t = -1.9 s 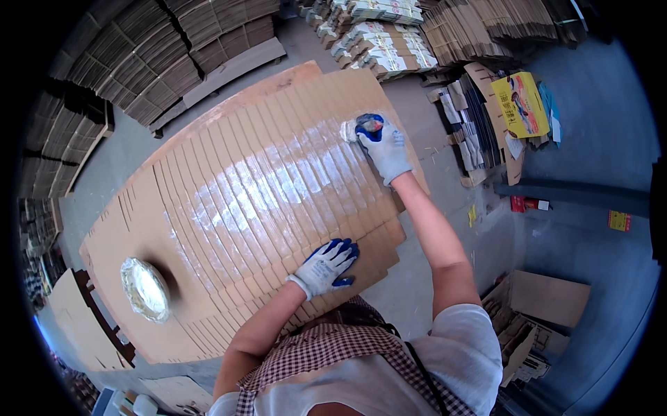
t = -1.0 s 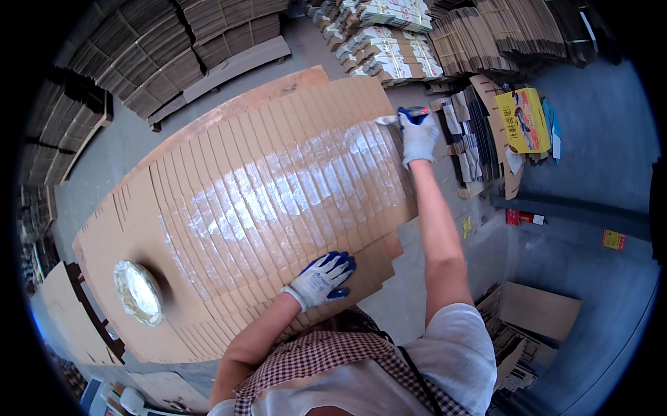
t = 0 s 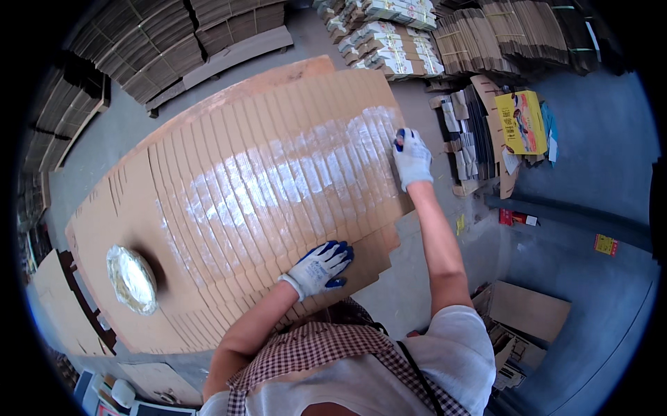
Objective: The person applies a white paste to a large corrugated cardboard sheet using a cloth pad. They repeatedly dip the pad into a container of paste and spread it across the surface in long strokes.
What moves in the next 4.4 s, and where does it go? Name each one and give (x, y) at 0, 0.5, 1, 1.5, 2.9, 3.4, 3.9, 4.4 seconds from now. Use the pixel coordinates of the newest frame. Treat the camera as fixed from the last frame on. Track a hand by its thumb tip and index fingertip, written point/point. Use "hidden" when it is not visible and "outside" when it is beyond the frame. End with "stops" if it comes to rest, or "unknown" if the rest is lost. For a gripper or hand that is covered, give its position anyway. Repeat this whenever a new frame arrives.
paste brush with red-tipped handle: (400, 140) (383, 178) (376, 174) (408, 143) (339, 142) (285, 181) (263, 181) (282, 180)
left hand: (347, 281)/(351, 255) (345, 280)/(350, 254) (344, 280)/(350, 252) (345, 279)/(350, 254) (346, 275)/(352, 252) (346, 285)/(352, 263) (289, 298)/(292, 274) (291, 298)/(293, 274)
right hand: (391, 146)/(397, 138) (383, 190)/(387, 176) (380, 189)/(378, 175) (403, 152)/(404, 138) (320, 154)/(342, 138) (282, 197)/(281, 176) (267, 202)/(254, 187) (277, 188)/(272, 171)

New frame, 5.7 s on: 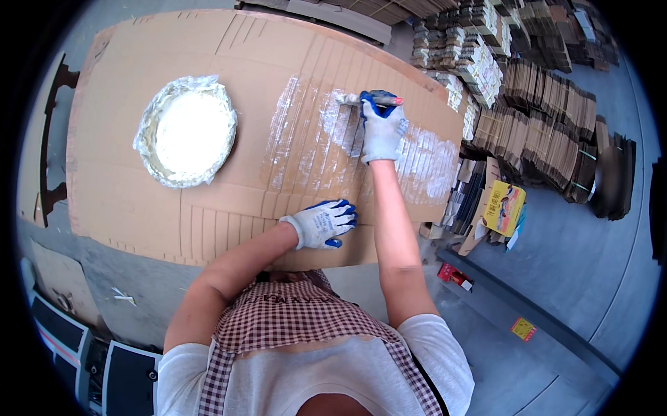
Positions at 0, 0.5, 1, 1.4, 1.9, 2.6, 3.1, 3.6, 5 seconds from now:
paste brush with red-tipped handle: (371, 99) (379, 106) (375, 158) (353, 168) (364, 182) (393, 192) (366, 200) (350, 202) (416, 153)
left hand: (341, 242)/(353, 223) (341, 241)/(353, 222) (340, 242)/(353, 222) (337, 243)/(348, 226) (339, 242)/(350, 222) (337, 242)/(349, 221) (333, 245)/(340, 229) (333, 244)/(338, 229) (334, 244)/(344, 226)
right hand: (369, 99)/(380, 99) (373, 105)/(387, 105) (363, 164)/(377, 150) (347, 190)/(349, 168) (365, 198)/(369, 182) (387, 206)/(390, 191) (362, 227)/(361, 209) (355, 230)/(353, 213) (411, 157)/(414, 145)

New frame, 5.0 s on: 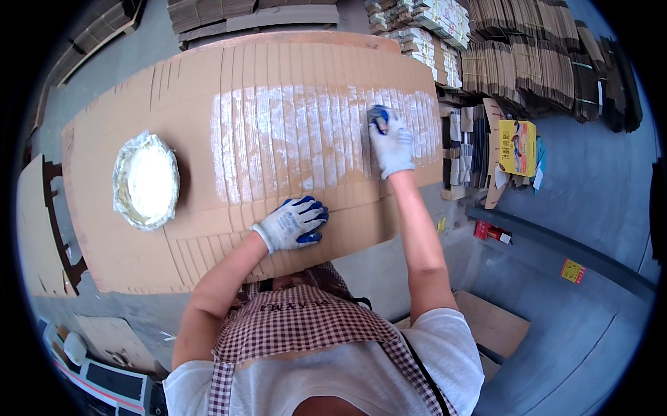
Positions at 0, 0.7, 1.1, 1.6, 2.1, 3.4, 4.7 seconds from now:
paste brush with red-tipped handle: (378, 118) (374, 104) (370, 100) (402, 139) (375, 182) (378, 129) (408, 171)
right hand: (374, 123)/(373, 110) (369, 108)/(370, 96) (367, 105)/(366, 94) (391, 144)/(405, 139) (373, 185)/(386, 175) (382, 151)/(378, 133) (406, 172)/(416, 166)

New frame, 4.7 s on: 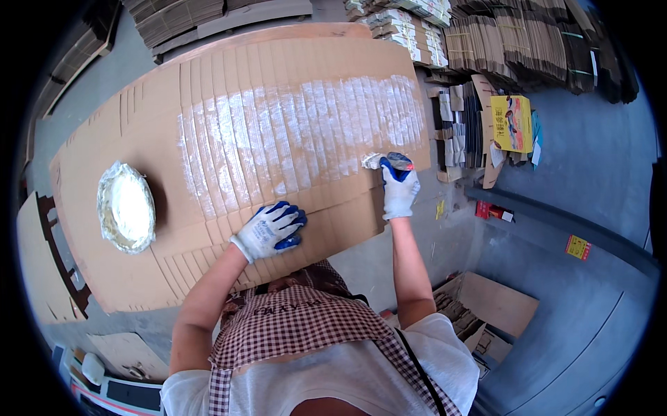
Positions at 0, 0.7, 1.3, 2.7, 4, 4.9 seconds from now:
paste brush with red-tipped handle: (388, 161) (413, 154) (401, 154) (252, 202) (220, 162) (215, 181)
left hand: (298, 240)/(305, 220) (296, 237)/(303, 220) (294, 238)/(301, 220) (258, 259)/(254, 237) stops
right hand: (386, 162)/(397, 155) (405, 156)/(418, 152) (398, 158)/(411, 148) (254, 210)/(258, 189) (219, 176)/(222, 157) (212, 190)/(210, 170)

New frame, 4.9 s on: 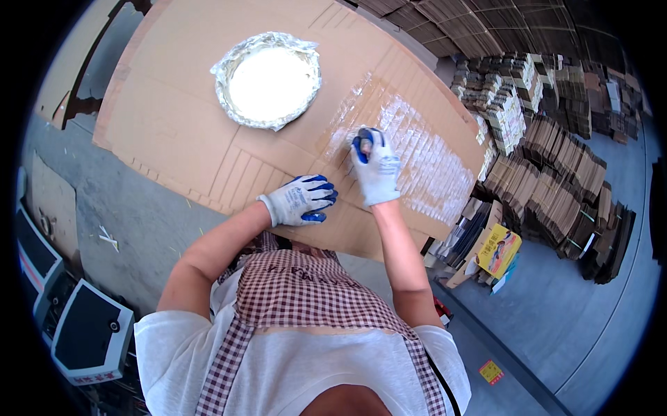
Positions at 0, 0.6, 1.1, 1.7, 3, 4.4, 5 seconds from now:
paste brush with red-tipped handle: (363, 141) (339, 148) (359, 151) (389, 120) (386, 86) (391, 140) (404, 103)
left hand: (323, 217)/(332, 200) (315, 209)/(322, 188) (315, 208)/(323, 189) (321, 208)/(329, 189) stops
right hand: (353, 144)/(367, 131) (328, 146)/(347, 146) (348, 151)/(367, 144) (380, 119)/(390, 115) (376, 81)/(391, 80) (389, 149)/(396, 133) (402, 100)/(408, 103)

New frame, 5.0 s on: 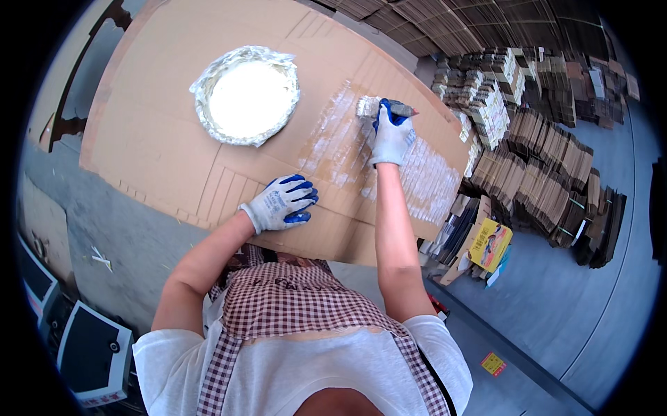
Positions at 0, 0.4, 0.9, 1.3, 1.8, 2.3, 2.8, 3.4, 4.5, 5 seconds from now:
paste brush with red-tipped handle: (385, 108) (389, 110) (387, 119) (399, 121) (398, 120) (373, 162) (389, 169) (405, 134) (368, 77) (367, 71)
left hand: (307, 217)/(316, 199) (306, 217)/(316, 199) (307, 215)/(315, 199) (306, 217)/(315, 200) (306, 216)/(314, 200) (305, 215)/(314, 199) (304, 214)/(313, 200) (305, 216)/(315, 200) (284, 190)/(285, 166) unknown
right hand: (382, 106)/(389, 108) (385, 105)/(396, 110) (379, 118)/(388, 120) (394, 115)/(401, 117) (395, 115)/(403, 121) (370, 158)/(377, 158) (381, 165)/(390, 165) (405, 133)/(411, 138) (363, 74)/(377, 75) (362, 70)/(377, 70)

